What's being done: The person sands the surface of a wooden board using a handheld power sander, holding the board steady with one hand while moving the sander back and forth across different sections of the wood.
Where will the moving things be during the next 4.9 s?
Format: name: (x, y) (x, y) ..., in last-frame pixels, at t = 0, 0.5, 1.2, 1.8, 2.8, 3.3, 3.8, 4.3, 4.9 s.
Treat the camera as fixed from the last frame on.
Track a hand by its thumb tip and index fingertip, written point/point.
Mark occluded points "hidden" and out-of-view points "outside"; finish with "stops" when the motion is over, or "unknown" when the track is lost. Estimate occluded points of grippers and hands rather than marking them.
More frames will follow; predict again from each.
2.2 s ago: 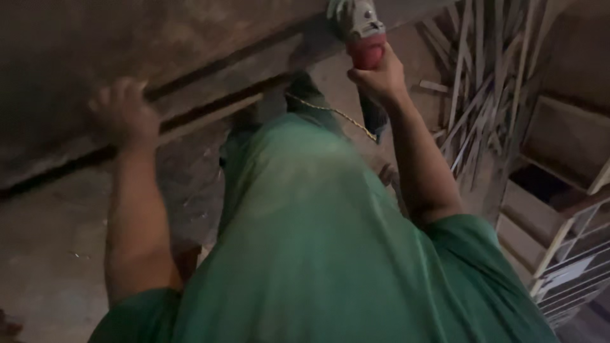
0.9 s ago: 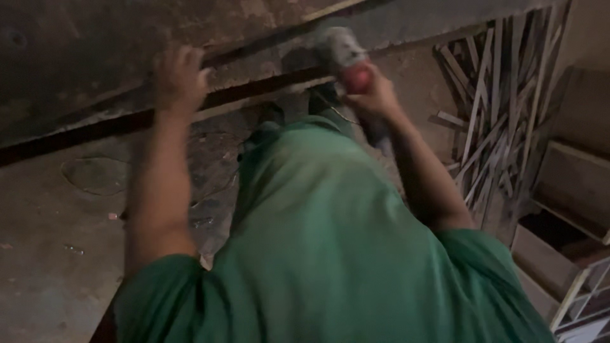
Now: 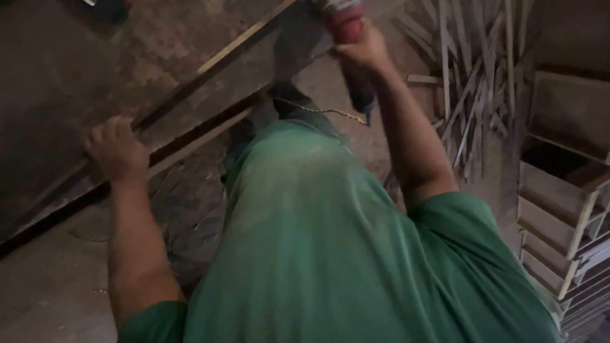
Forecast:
red and black power sander: (349, 36) (414, 18) (375, 55) (318, 78) (261, 88) (373, 28) outside (362, 57) (251, 74)
thin wooden strip: (205, 69) (211, 53) (238, 29) (288, 11) (267, 30) (269, 26) (289, 22) (190, 67) (191, 49)
left hand: (139, 137)/(128, 125) (125, 129)/(126, 112) (127, 126)/(87, 93) (179, 96)/(178, 85) (155, 94)/(160, 88) (141, 108)/(146, 109) (144, 133)/(149, 122) (19, 179)/(0, 173) (154, 74)/(158, 62)
right hand: (334, 51)/(349, 26) (395, 25)/(402, 19) (355, 63)/(365, 53) (301, 93)/(310, 74) (261, 110)/(267, 76) (356, 42)/(370, 20) outside (345, 69)/(354, 45) (253, 94)/(256, 59)

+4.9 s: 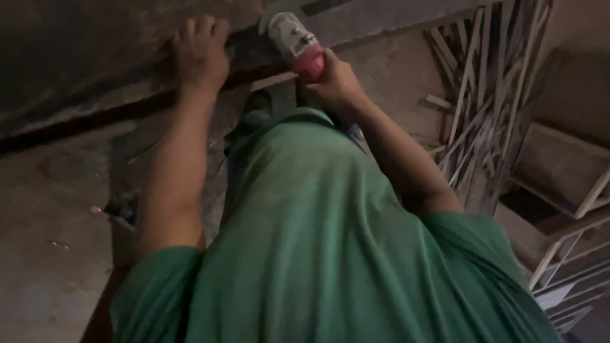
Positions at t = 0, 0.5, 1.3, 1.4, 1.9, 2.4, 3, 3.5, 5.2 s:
red and black power sander: (311, 67) (418, 47) (510, 37) (457, 52) (479, 38) (518, 33) (469, 161) (466, 162) (461, 119)
thin wooden strip: (257, 27) (271, 25) (308, 19) (290, 25) (293, 5) outside outside outside hidden
left hand: (214, 41)/(221, 30) (197, 58)/(206, 46) (182, 77)/(178, 56) (175, 69)/(176, 52) (145, 40)/(138, 40) (177, 15)/(171, 0) outside outside outside
right hand: (308, 87)/(319, 53) (399, 56)/(421, 36) (480, 52)/(507, 32) (443, 64)/(469, 40) (464, 47)/(481, 34) (513, 25)/(521, 23) (467, 155)/(464, 149) (465, 162)/(465, 150) (446, 109)/(442, 110)

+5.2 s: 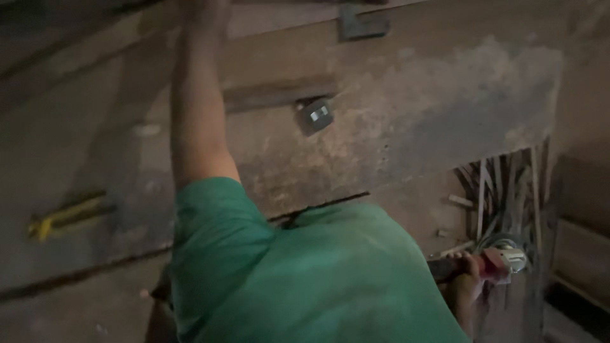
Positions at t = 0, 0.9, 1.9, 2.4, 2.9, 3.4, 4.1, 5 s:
red and black power sander: (481, 266) (468, 261) (484, 238) (457, 218) (433, 196) (354, 168) (391, 168) (369, 143)
flat wooden board with pale end: hidden (220, 32) (308, 108) (355, 103) (385, 116) (405, 126) (385, 134) (391, 125)
left hand: (217, 6)/outside (231, 26)/(215, 4) (280, 126)/(274, 106) (342, 146)/(345, 131) (239, 132)/(238, 122) (273, 129)/(260, 132) (273, 132)/(261, 133) (277, 128)/(260, 129)
right hand: (468, 254)/(464, 254) (457, 251)/(454, 252) (470, 238)/(464, 250) (445, 213)/(435, 219) (418, 195)/(415, 198) (345, 180)/(356, 158) (379, 175)/(393, 160) (361, 157)/(378, 139)

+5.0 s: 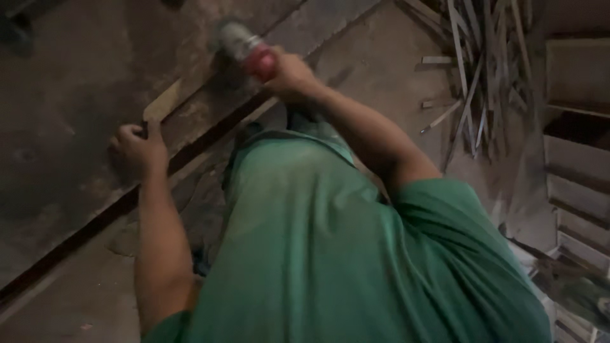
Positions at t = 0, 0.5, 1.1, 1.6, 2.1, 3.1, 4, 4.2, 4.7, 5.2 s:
red and black power sander: (263, 66) (392, 6) (331, 45) (394, 5) outside (272, 56) (322, 21) (274, 59) outside outside
flat wooden board with pale end: (276, 14) (262, 41) (285, 18) (293, 13) (286, 22) (195, 68) (196, 51) (204, 45) (243, 35) (258, 27)
left hand: (155, 123)/(140, 137) (134, 145)/(123, 157) (227, 57)/(176, 54) (230, 58)/(179, 54) (235, 83)/(212, 55) (140, 110)/(97, 110) (170, 74)/(127, 58) (197, 58)/(155, 44) (203, 70)/(156, 58) (195, 76)/(150, 69)
right hand: (264, 90)/(271, 51) (380, 21)/outside (331, 63)/(339, 34) (380, 20)/outside outside (271, 79)/(278, 45) (318, 40)/(325, 16) (276, 80)/(278, 49) (379, 12)/outside outside

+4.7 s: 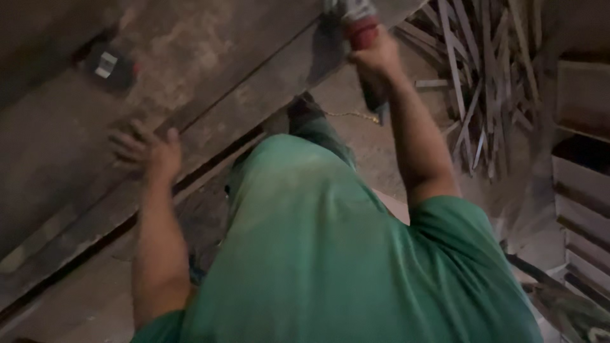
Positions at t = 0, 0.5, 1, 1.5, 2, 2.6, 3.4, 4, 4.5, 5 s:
red and black power sander: (364, 40) (449, 0) (348, 55) outside (369, 107) (303, 131) (217, 128) (169, 155) (300, 48) (235, 93)
flat wooden board with pale end: (214, 91) (235, 76) (241, 80) (224, 86) (195, 88) (165, 93) (198, 61) (171, 104) (198, 73) (213, 45)
left hand: (174, 131)/(128, 123) (170, 133)/(126, 129) (198, 114)/(150, 123) (200, 117)/(151, 119) (145, 151)/(136, 134) (96, 196)/(65, 168) (99, 150)/(93, 144) (96, 162)/(99, 162) (96, 162)/(92, 161) (146, 133)/(114, 119)
right hand: (353, 59)/(370, 32) outside (347, 75)/(357, 44) (436, 1)/outside (355, 111)/(365, 100) (286, 141)/(300, 126) (211, 146)/(209, 115) (181, 171)/(177, 141) (294, 61)/(303, 44) (236, 112)/(238, 87)

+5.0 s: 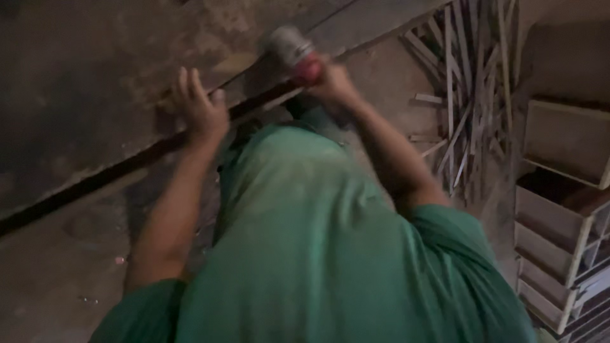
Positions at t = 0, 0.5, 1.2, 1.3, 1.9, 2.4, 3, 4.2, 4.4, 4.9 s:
red and black power sander: (309, 71) (415, 38) (462, 21) (454, 33) (405, 68) (347, 90) (254, 108) (286, 94) (262, 102) (380, 50)
flat wooden board with pale end: (310, 19) (322, 34) (304, 41) (306, 31) (309, 10) (320, 18) (263, 55) (287, 34) (266, 46) (291, 33)
left hand: (218, 89)/(191, 68) (239, 90)/(188, 75) (226, 111)/(195, 84) (216, 112)/(185, 85) (214, 87)/(212, 83) (188, 106)/(196, 94) (185, 99)/(195, 94) (175, 103)/(187, 97) (172, 107)/(180, 98) (165, 110)/(172, 100)
right hand: (306, 89)/(312, 65) (401, 53)/(426, 25) (446, 29)/(450, 22) (438, 36)/(438, 35) (389, 73)/(394, 65) (337, 108)/(344, 84) (263, 128)/(260, 100) (288, 113)/(284, 81) (270, 119)/(271, 91) (363, 64)/(377, 40)

